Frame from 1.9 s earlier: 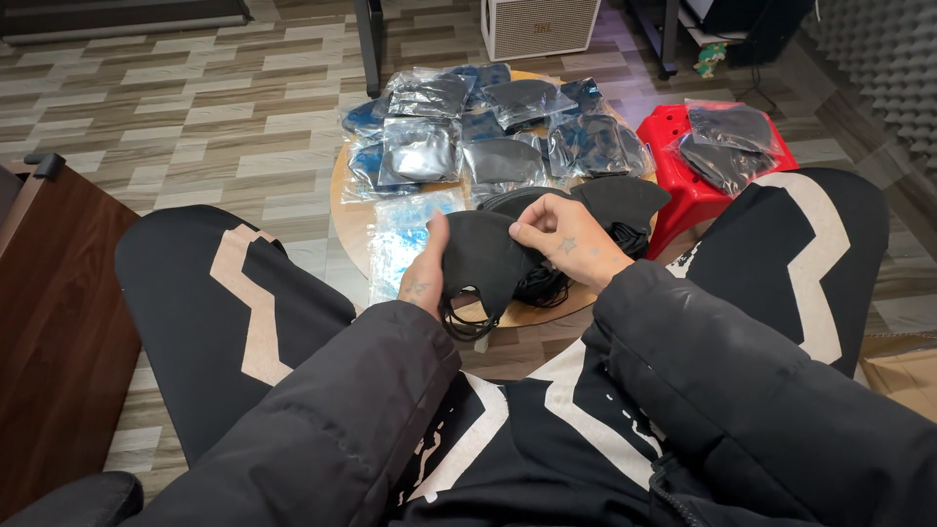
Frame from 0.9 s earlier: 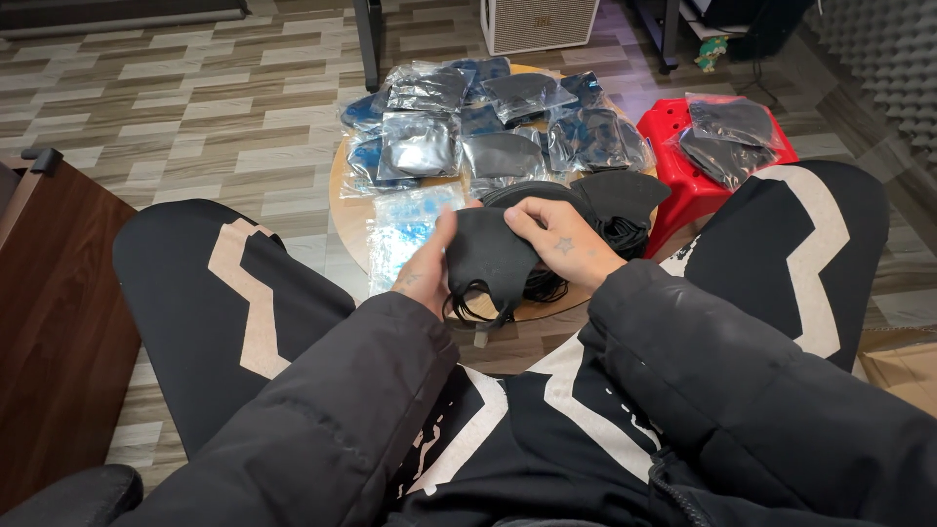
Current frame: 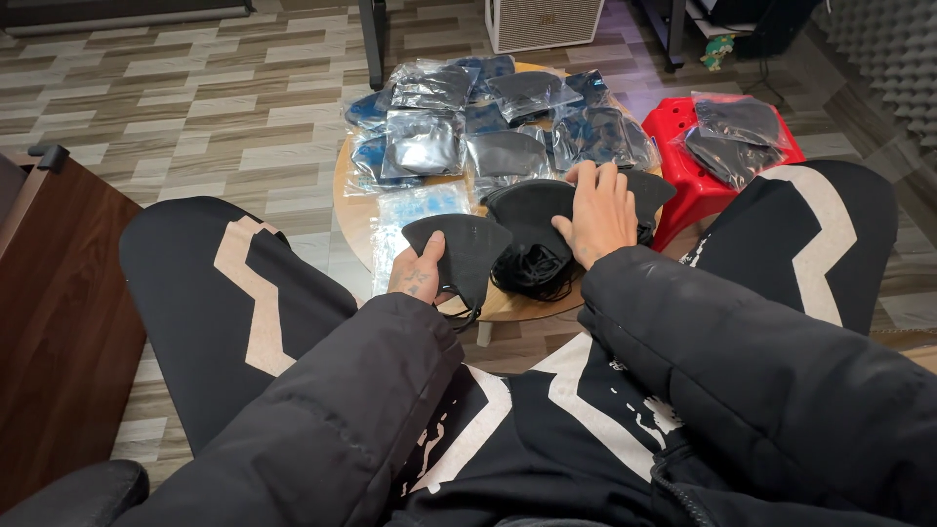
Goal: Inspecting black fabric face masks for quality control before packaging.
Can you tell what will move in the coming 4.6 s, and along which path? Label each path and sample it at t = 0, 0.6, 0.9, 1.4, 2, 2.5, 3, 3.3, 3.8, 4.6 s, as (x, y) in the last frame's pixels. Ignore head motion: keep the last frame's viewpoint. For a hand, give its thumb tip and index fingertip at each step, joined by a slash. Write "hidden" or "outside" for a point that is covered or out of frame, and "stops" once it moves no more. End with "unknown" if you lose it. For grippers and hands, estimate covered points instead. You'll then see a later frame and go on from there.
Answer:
stack of black face masks: (463, 252) (465, 245) (448, 235) (480, 252) (490, 246) (490, 250) (462, 252) (467, 252) (469, 252) (473, 257)
black fabric face mask: (530, 212) (552, 193) (512, 254) (487, 247) hidden hidden hidden hidden hidden hidden
black fabric face mask: hidden hidden hidden hidden (531, 203) (531, 203) (531, 203) (531, 203) (542, 210) (485, 249)
left hand: (440, 233)/(436, 247) (444, 227)/(437, 240) (442, 226)/(436, 236) (467, 210)/(464, 227) (437, 201)/(456, 189) (449, 205)/(473, 201) (425, 241)/(416, 255) (440, 239)/(428, 252) (443, 239)/(429, 250) (465, 220)/(452, 232)
right hand: (559, 217)/(575, 186) (584, 184)/(583, 180) (536, 219)/(530, 219) (514, 224)/(522, 224) (515, 217)/(509, 236) (509, 218)/(505, 236) (549, 225)/(558, 201) (559, 220)/(577, 190) (573, 193)/(584, 186) (518, 226)/(511, 215)

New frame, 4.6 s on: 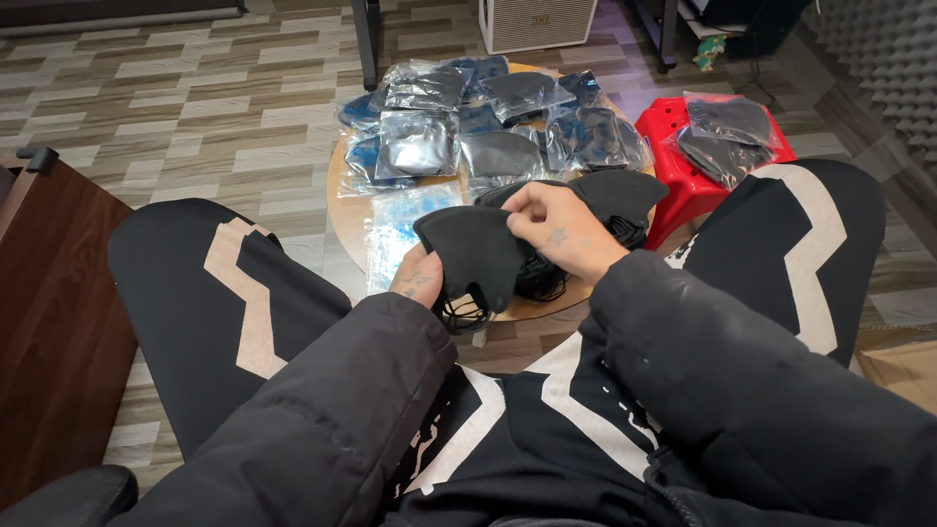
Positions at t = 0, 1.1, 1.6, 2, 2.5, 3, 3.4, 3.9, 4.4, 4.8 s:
stack of black face masks: (467, 256) (486, 248) (481, 245) (458, 246) (460, 243) (453, 239) (465, 252) (480, 248) (483, 245) (487, 243)
black fabric face mask: hidden (526, 199) (526, 199) (526, 199) (528, 208) (531, 213) (476, 243) (480, 248) hidden hidden
left hand: (458, 220)/(446, 231) (434, 203)/(454, 193) (476, 218)/(466, 232) (436, 234)/(427, 243) (442, 231)/(427, 238) (437, 224)/(425, 232) (463, 219)/(450, 224) (463, 205)/(451, 230) (424, 200)/(452, 190) (452, 212)/(465, 217)
right hand: (511, 225)/(505, 214) (507, 214)/(501, 236) (488, 204)/(490, 219) (552, 224)/(562, 185) (561, 204)/(572, 186) (563, 182)/(555, 176) (508, 222)/(513, 212) (504, 212)/(506, 223) (505, 207)/(499, 234) (505, 198)/(502, 224)

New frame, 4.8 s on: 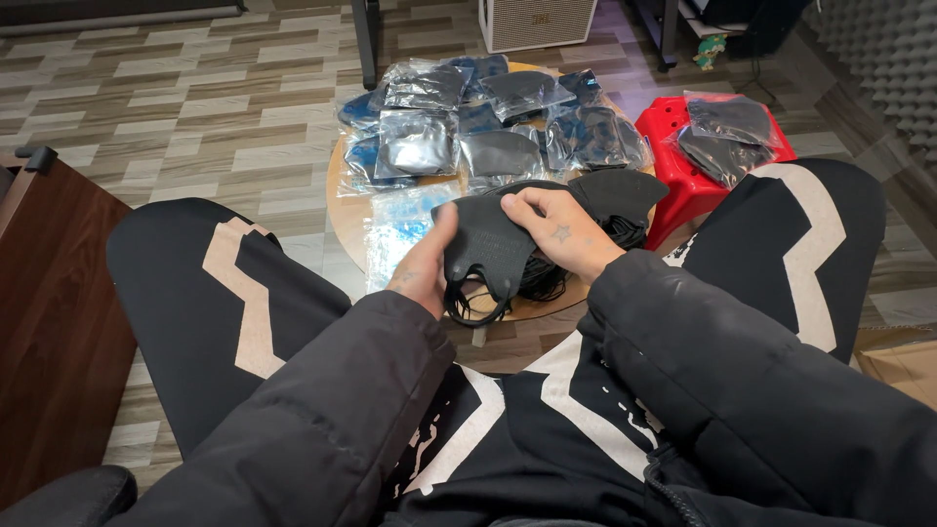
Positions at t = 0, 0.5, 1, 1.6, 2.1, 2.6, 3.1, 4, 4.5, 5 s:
stack of black face masks: (488, 243) (462, 244) (465, 247) (461, 241) (465, 253) (482, 249) (483, 245) (459, 243) stops
black fabric face mask: (526, 200) (526, 200) (526, 200) (550, 185) (476, 240) (482, 247) hidden hidden hidden hidden
black fabric face mask: hidden hidden hidden hidden hidden hidden (524, 202) (524, 202) (524, 202) (542, 186)
left hand: (453, 212)/(466, 217) (436, 233)/(424, 238) (425, 241)/(415, 245) (432, 235)/(422, 240) (459, 223)/(448, 224) (454, 208)/(459, 231) (430, 202)/(454, 190) (434, 230)/(425, 239) (430, 233)/(420, 242) (425, 234)/(415, 241)
right hand: (506, 198)/(503, 224) (545, 228)/(556, 196) (556, 215)/(569, 191) (585, 165)/(578, 163) (513, 213)/(517, 207) (507, 214)/(512, 213) (503, 213)/(501, 237) (538, 229)/(546, 195) (556, 214)/(567, 182) (570, 180)/(571, 164)

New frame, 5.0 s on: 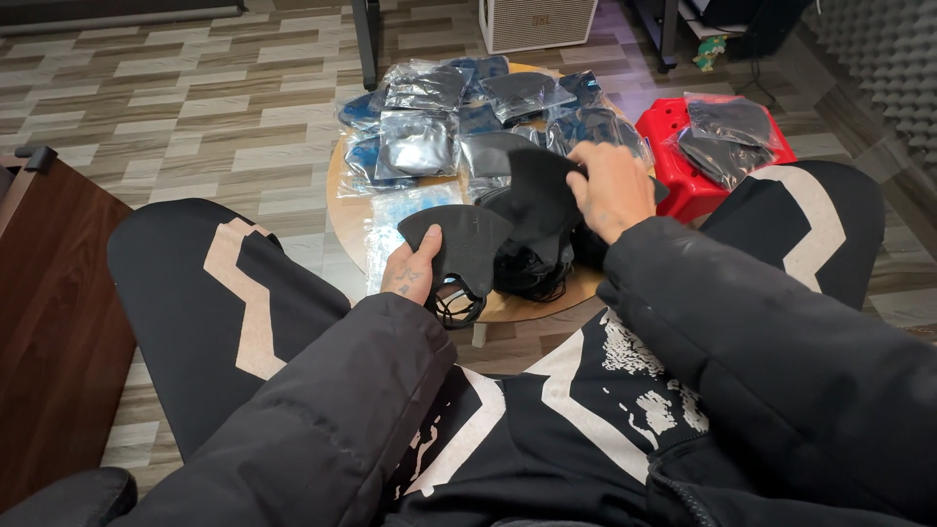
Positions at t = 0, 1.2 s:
black fabric face mask: (545, 187) (483, 239)
left hand: (426, 235)/(416, 242) (439, 196)/(453, 216)
right hand: (571, 181)/(573, 165) (502, 209)/(511, 206)

